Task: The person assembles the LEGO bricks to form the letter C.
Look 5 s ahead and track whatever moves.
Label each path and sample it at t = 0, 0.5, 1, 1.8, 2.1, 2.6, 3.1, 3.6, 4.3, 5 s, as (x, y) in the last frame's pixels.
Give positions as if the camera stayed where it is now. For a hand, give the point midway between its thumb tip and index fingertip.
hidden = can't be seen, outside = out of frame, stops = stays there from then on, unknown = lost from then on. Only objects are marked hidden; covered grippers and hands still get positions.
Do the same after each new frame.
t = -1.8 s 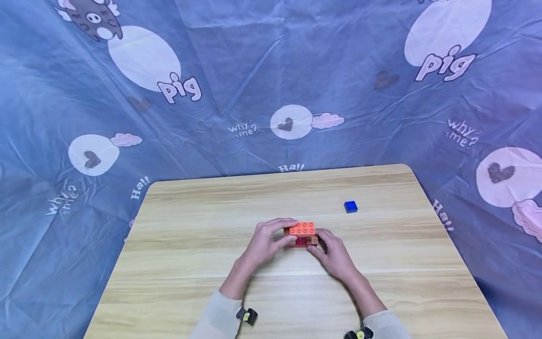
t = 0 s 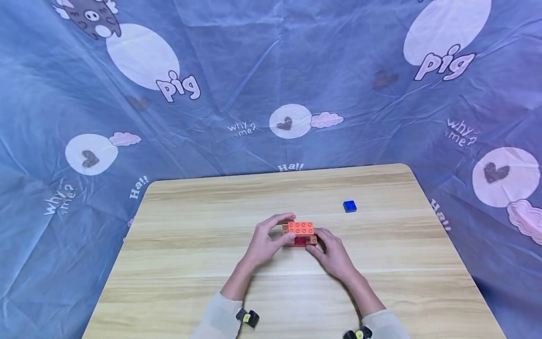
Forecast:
blue LEGO brick: (350, 205) (350, 205) (350, 205) (350, 205) (350, 206) (347, 211) (330, 225) (321, 228) stops
right hand: (312, 241) (312, 241) (313, 241) (360, 206) (359, 206) (356, 212) (338, 227) (327, 231) (323, 233) (321, 233)

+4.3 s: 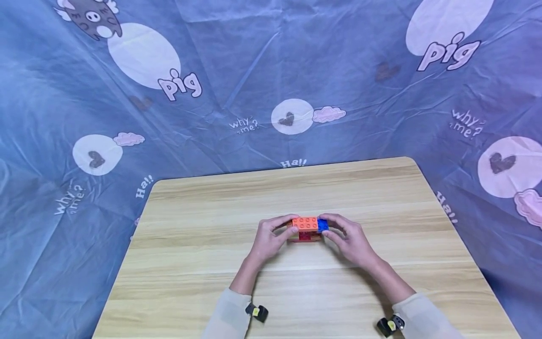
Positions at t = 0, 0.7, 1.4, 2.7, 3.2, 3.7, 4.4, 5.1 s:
blue LEGO brick: (323, 225) (321, 225) (322, 223) (324, 223) (325, 220) (324, 220) (323, 222) (314, 214)
right hand: (327, 228) (325, 228) (324, 227) (327, 226) (328, 224) (328, 224) (327, 230) (323, 239)

